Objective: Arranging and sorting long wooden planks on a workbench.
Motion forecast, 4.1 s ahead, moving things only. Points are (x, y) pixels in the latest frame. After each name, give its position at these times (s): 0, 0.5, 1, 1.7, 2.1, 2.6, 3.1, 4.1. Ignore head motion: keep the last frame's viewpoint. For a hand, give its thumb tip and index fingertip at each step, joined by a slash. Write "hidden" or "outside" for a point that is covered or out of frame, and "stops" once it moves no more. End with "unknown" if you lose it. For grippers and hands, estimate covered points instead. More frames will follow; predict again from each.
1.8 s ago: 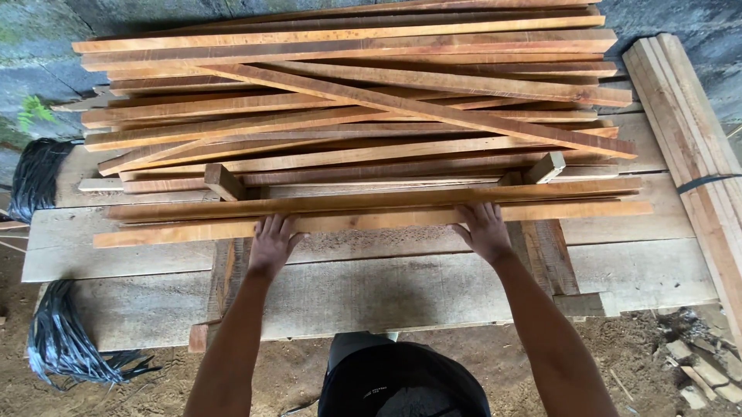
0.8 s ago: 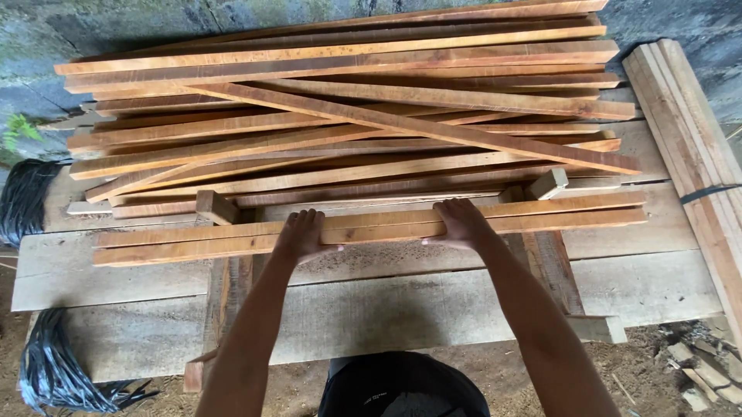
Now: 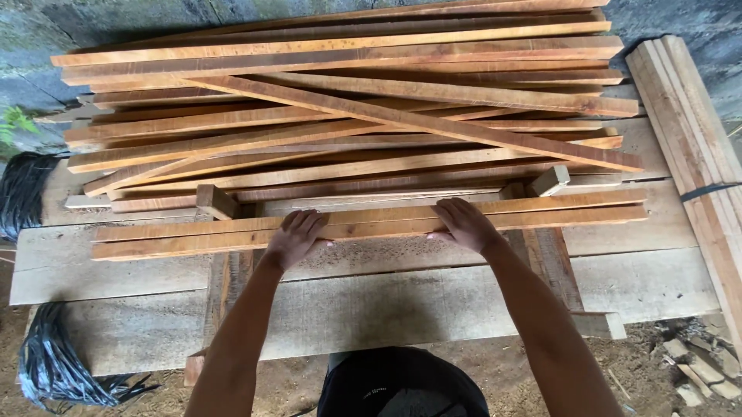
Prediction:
left hand: (331, 243)/(324, 218) (317, 252)/(299, 215) (315, 254)/(292, 218) (304, 213)/(291, 220) (311, 219)/(295, 217) (320, 222)/(301, 214) stops
right hand: (427, 240)/(433, 206) (437, 245)/(446, 209) (441, 244)/(455, 207) (431, 213)/(451, 221) (434, 210)/(460, 197) (427, 217)/(454, 198) stops

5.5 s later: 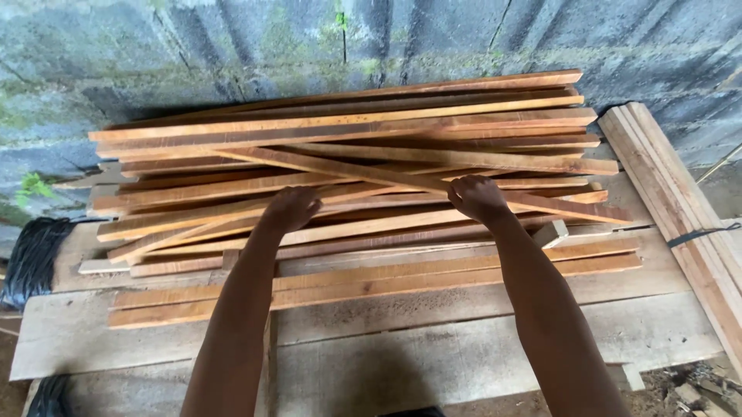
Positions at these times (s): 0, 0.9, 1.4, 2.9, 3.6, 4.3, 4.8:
yellowish wooden plank: (341, 119) (346, 112) (349, 122) (362, 234) (367, 273) (367, 303) (374, 301)
left hand: (322, 206)/(316, 203) (293, 125)/(281, 108) (300, 133)/(286, 113) (285, 244)/(280, 237) (312, 294)/(289, 268) (317, 322)/(302, 296) (325, 322)/(306, 302)
right hand: (449, 187)/(454, 188) (430, 110)/(443, 87) (434, 125)/(450, 113) (475, 228)/(466, 209) (468, 274)/(478, 253) (466, 300)/(472, 277) (459, 304)/(468, 281)

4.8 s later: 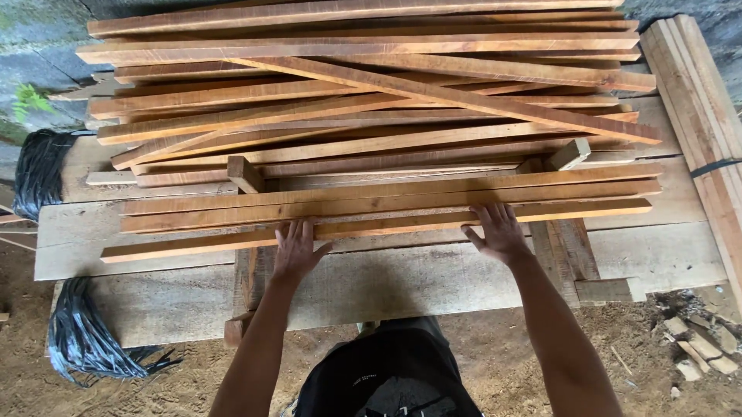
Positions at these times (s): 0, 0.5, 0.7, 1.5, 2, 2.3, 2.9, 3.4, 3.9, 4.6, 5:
left hand: (329, 242)/(311, 223) (325, 238)/(315, 221) (320, 237)/(314, 219) (349, 244)/(341, 193) (353, 229)/(339, 189) (349, 216)/(340, 186) (354, 213)/(335, 189) (352, 210)/(335, 187) (355, 218)/(331, 186) (339, 183)/(327, 182) (314, 123)/(308, 119)
right hand: (464, 230)/(474, 208) (460, 224)/(468, 206) (464, 222)/(467, 208) (462, 231)/(459, 178) (457, 227)/(458, 175) (450, 216)/(460, 178) (446, 204)/(461, 178) (446, 199)/(464, 175) (445, 217)/(460, 179) (448, 172)/(454, 164) (462, 109)/(467, 107)

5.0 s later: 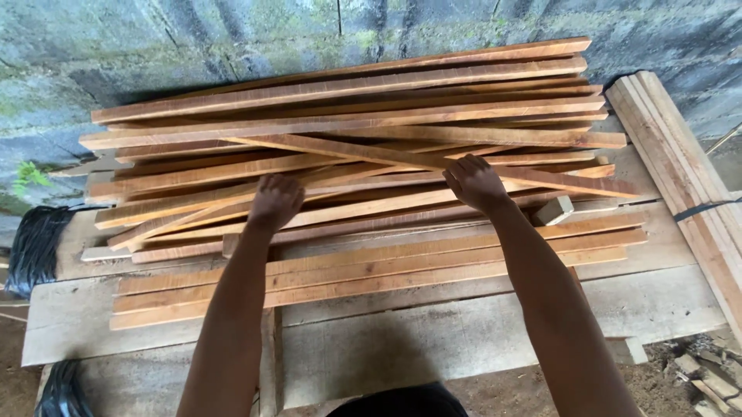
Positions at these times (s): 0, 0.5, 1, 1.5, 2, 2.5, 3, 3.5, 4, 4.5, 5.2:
reddish-brown wooden plank: (347, 120) (347, 120) (344, 118) (345, 132) (352, 171) (354, 221) (372, 252) (381, 272) (382, 285) stops
left hand: (303, 191)/(297, 187) (284, 140)/(278, 121) (272, 132)/(265, 111) (258, 147)/(251, 134) (252, 196)/(247, 177) (253, 231)/(254, 208) (287, 267)/(279, 258) (314, 295)/(292, 275) (309, 306)/(295, 287) (320, 315)/(300, 291) (322, 309)/(303, 289)
right hand: (446, 173)/(451, 171) (447, 126)/(449, 120) (440, 117)/(442, 95) (447, 126)/(455, 117) (464, 163)/(469, 155) (475, 209)/(471, 194) (482, 245)/(487, 219) (476, 266)/(483, 242) (477, 279)/(485, 259) (472, 286)/(479, 261) (469, 285)/(478, 265)

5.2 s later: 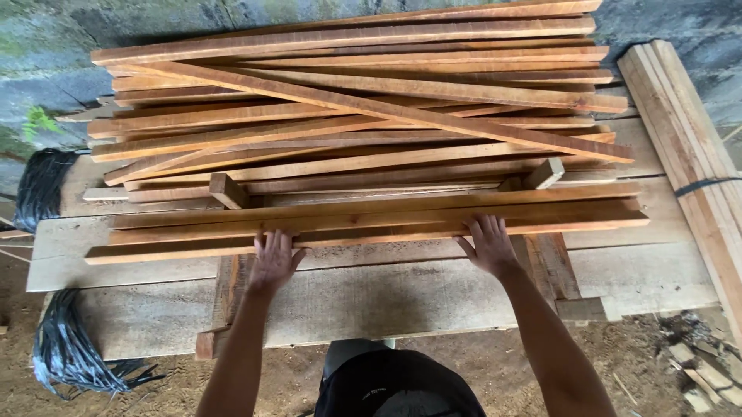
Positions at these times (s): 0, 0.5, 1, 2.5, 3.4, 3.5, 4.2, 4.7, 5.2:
left hand: (309, 251)/(292, 232) (308, 250)/(294, 232) (314, 246)/(300, 208) (374, 242)/(374, 196) (316, 256)/(303, 202) (318, 252)/(305, 199) (313, 214)/(296, 197) stops
right hand: (454, 239)/(465, 221) (453, 239)/(460, 219) (447, 236)/(457, 190) (373, 240)/(383, 192) (422, 244)/(422, 191) (418, 243)/(422, 191) (420, 216)/(428, 188) stops

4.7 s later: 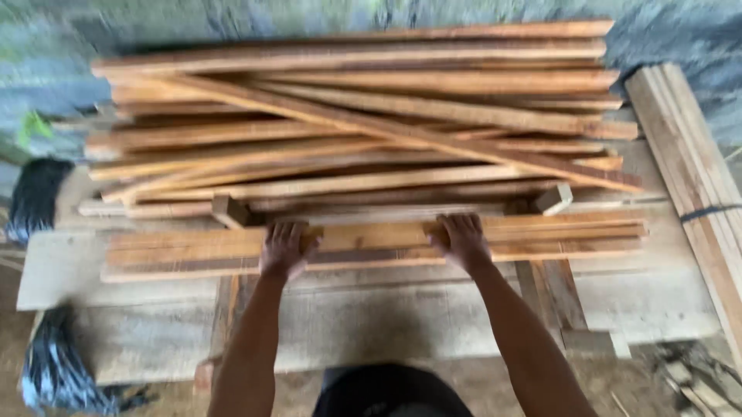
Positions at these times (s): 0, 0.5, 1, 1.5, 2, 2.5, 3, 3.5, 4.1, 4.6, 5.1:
bowed brown wooden plank: (350, 56) (350, 56) (350, 56) (350, 56) (350, 56) (350, 56) (361, 48) (356, 57) (373, 86) (372, 158) (376, 205)
left hand: (320, 242)/(306, 226) (321, 240)/(304, 224) (320, 239)/(305, 225) (318, 236)/(304, 223) (310, 197)/(306, 190) (303, 118)/(300, 110) (302, 71)/(296, 49) (292, 72)/(287, 47) (285, 110)/(277, 89) (282, 164)/(275, 142) (302, 217)/(284, 196)
right hand: (432, 235)/(441, 214) (432, 239)/(444, 218) (431, 239)/(445, 216) (430, 232)/(445, 221) (440, 186)/(448, 187) (454, 105)/(462, 105) (446, 71)/(455, 41) (453, 69)/(461, 55) (469, 100)/(481, 80) (476, 164)/(488, 133) (491, 211)/(492, 190)

